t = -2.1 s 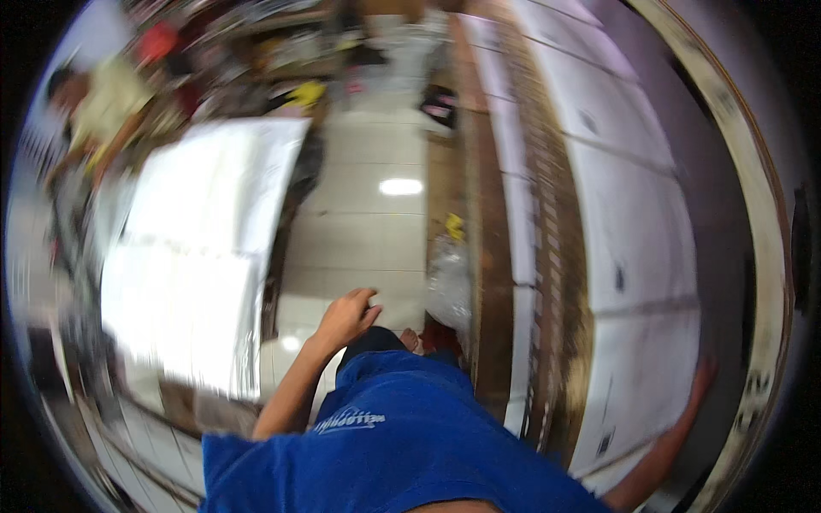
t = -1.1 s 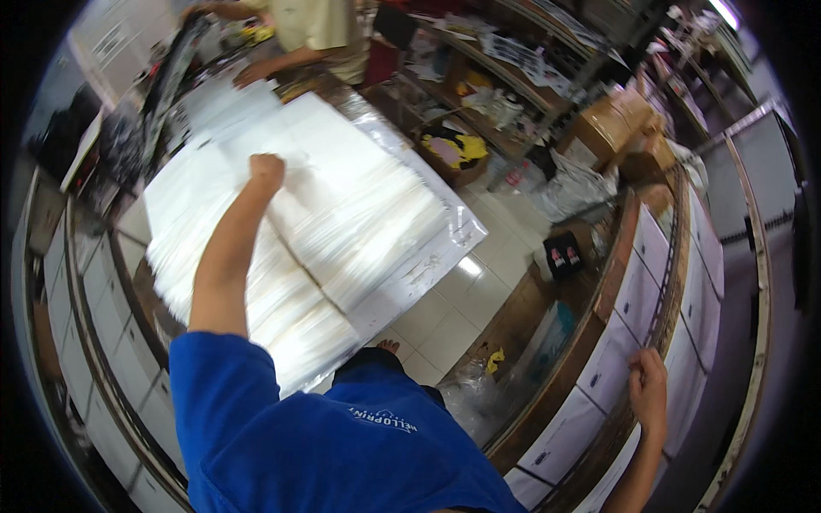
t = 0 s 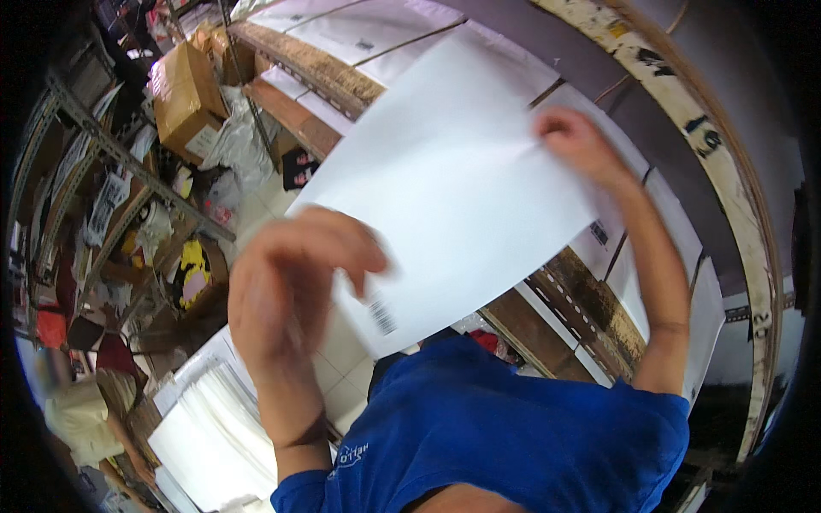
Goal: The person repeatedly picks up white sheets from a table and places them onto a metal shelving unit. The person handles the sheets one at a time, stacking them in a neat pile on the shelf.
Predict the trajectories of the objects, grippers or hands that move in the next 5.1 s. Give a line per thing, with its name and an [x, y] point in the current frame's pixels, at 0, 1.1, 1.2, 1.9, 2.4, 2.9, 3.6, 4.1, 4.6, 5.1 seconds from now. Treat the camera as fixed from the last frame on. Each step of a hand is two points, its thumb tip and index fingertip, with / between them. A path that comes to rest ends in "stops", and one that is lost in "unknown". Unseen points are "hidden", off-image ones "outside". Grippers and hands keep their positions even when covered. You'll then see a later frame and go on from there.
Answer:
white sheet with barcode: [443, 192] [565, 185] [565, 183] [535, 138] stops
white sheet with barcode: hidden hidden hidden [152, 511] [187, 511] [158, 426] [304, 96] [453, 108] [474, 106] [479, 113]
left hand: [238, 276]/[351, 246] [373, 314]/[374, 303] [367, 320]/[367, 309] [274, 382]/[274, 377] [216, 480]/[206, 480] [149, 410]/[140, 405] [182, 217]/[174, 207] [315, 287]/[305, 286] [307, 281]/[298, 279] [310, 279]/[300, 277]
right hand: [548, 143]/[538, 138] [623, 127]/[621, 126] [622, 127]/[621, 126] [549, 53]/[544, 52] [266, 100]/[261, 104] [191, 291]/[184, 288] [414, 46]/[402, 46] [521, 56]/[518, 56] [534, 50]/[533, 50] [534, 47]/[539, 47]

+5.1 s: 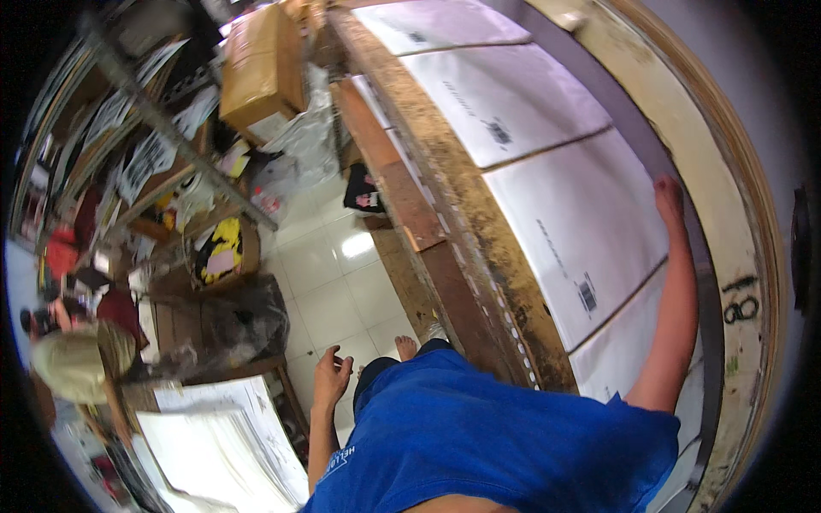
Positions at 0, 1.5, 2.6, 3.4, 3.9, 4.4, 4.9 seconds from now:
white sheet with barcode: [577, 231] hidden hidden [558, 223] stops
white sheet with barcode: hidden [132, 488] [155, 446] [236, 180] [459, 104] [500, 113] [502, 112]
left hand: [349, 359]/[339, 349] [240, 402]/[230, 394] [174, 457]/[169, 456] [234, 268]/[219, 241] [317, 317]/[309, 315] [314, 329]/[317, 333] [318, 322]/[320, 325]
right hand: [659, 182]/[663, 181] [346, 174]/[345, 177] [337, 297]/[341, 295] [286, 154]/[277, 147] [561, 73]/[557, 71] stops

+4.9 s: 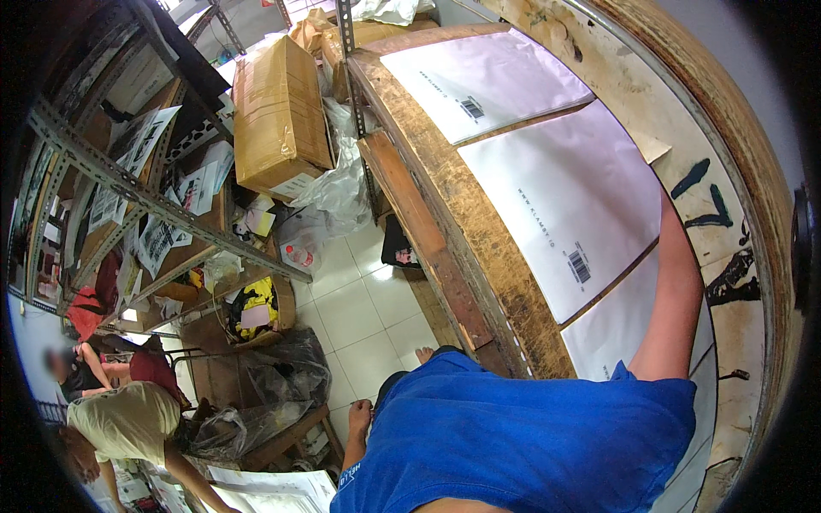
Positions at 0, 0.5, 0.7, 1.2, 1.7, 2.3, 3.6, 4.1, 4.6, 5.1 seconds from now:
white sheet with barcode: [568, 205] [566, 205] [553, 215] [553, 215] [553, 215] [553, 215] [553, 215] [553, 215] [553, 215] hidden
left hand: [368, 402]/[370, 403] [370, 405]/[372, 406] [371, 404]/[373, 405] [372, 403]/[374, 404] [388, 404]/[389, 405] [385, 433]/[387, 431] [392, 461]/[396, 460] [405, 457]/[407, 456] stops
right hand: [624, 135]/[621, 128] [614, 132]/[611, 122] [605, 138]/[601, 126] [587, 162]/[581, 145] [501, 133]/[491, 125] [433, 145]/[426, 136] [418, 175]/[413, 159] [432, 159]/[422, 142] [427, 144]/[422, 135] [426, 149]/[422, 141]

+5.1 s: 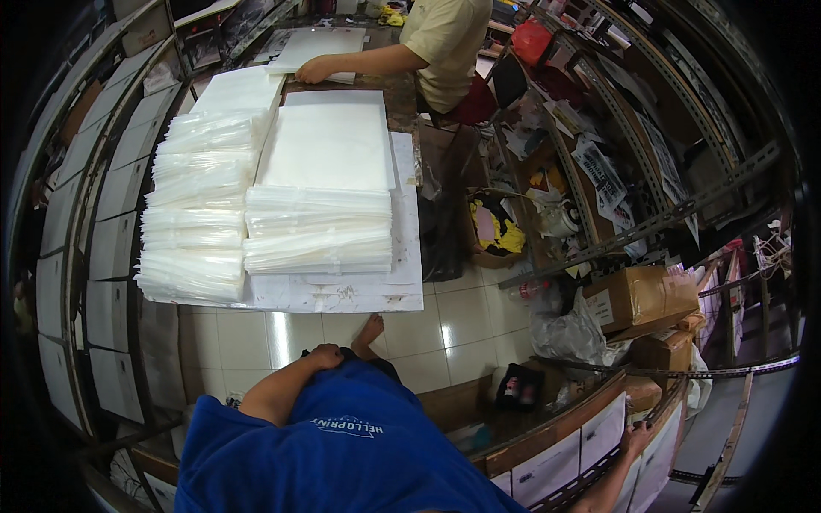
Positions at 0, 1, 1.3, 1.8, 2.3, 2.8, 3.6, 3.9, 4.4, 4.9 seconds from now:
left hand: [343, 359]/[338, 356] [346, 357]/[340, 355] [349, 354]/[344, 353] [352, 352]/[347, 351] [366, 347]/[361, 344] [366, 344]/[361, 342] [372, 344]/[369, 340] [388, 341]/[385, 336] [447, 247]/[449, 235] [417, 190]/[399, 183]

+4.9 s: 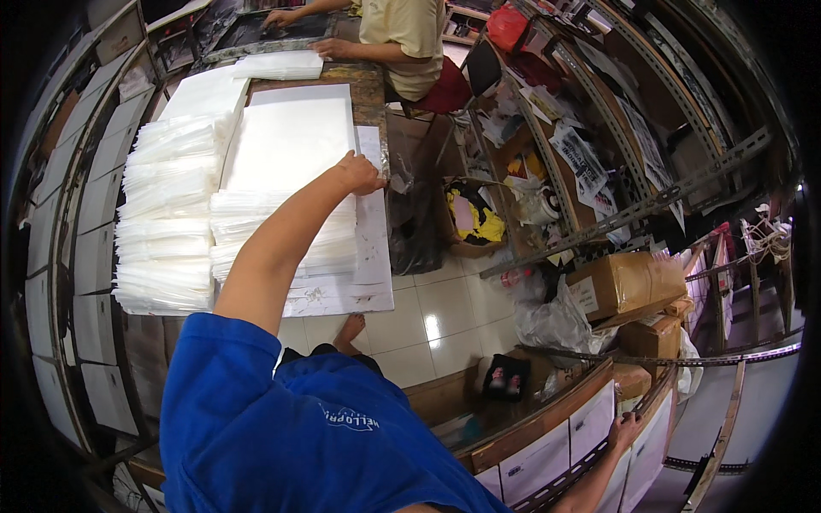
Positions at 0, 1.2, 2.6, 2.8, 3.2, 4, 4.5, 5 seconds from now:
white sheet with barcode: hidden [272, 54] [259, 104] [264, 92] [358, 132] [483, 303] [622, 364] [663, 429]
left hand: [385, 185]/[367, 179] [352, 311]/[360, 312] [240, 142]/[243, 136] [258, 107]/[260, 105] [440, 139]/[446, 132] [574, 259]/[571, 257] [644, 284]/[646, 262] [458, 331]/[452, 325]
right hand: [621, 421]/[626, 417] [624, 421]/[628, 417] [623, 430]/[625, 428] [622, 432]/[624, 430] [623, 426]/[628, 421] [540, 341]/[550, 326] [663, 385]/[665, 377] [643, 485]/[645, 481]

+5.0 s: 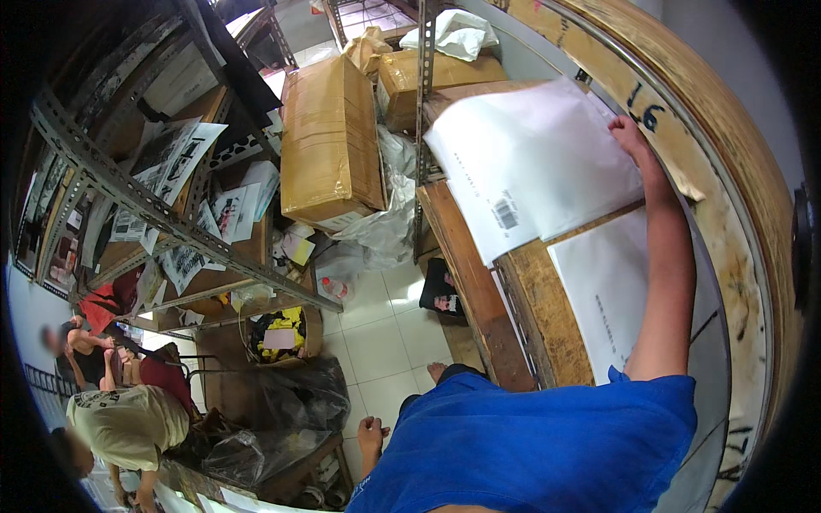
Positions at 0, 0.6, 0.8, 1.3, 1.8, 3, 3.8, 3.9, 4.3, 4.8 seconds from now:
white sheet with barcode: [532, 164] [559, 156] [557, 155] [522, 159] [522, 159] [522, 159] [522, 159] [522, 159] hidden hidden
white sheet with barcode: hidden hidden hidden hidden outside outside [388, 271] [432, 254] [538, 226] [563, 225]
left hand: [376, 419]/[372, 417] [361, 407]/[360, 407] [369, 408]/[367, 407] [369, 407]/[366, 407] [318, 422]/[316, 416] [195, 499]/[188, 491] [317, 383]/[309, 367] [342, 400]/[337, 389] [396, 438]/[393, 437] [393, 424]/[392, 425]
right hand: [614, 131]/[609, 127] [639, 138]/[640, 133] [642, 138]/[643, 134] [629, 122]/[634, 117] [453, 80]/[447, 79] [266, 446]/[257, 437] [481, 238]/[477, 233] [521, 221]/[517, 216] [588, 200]/[588, 197] [606, 194]/[606, 191]

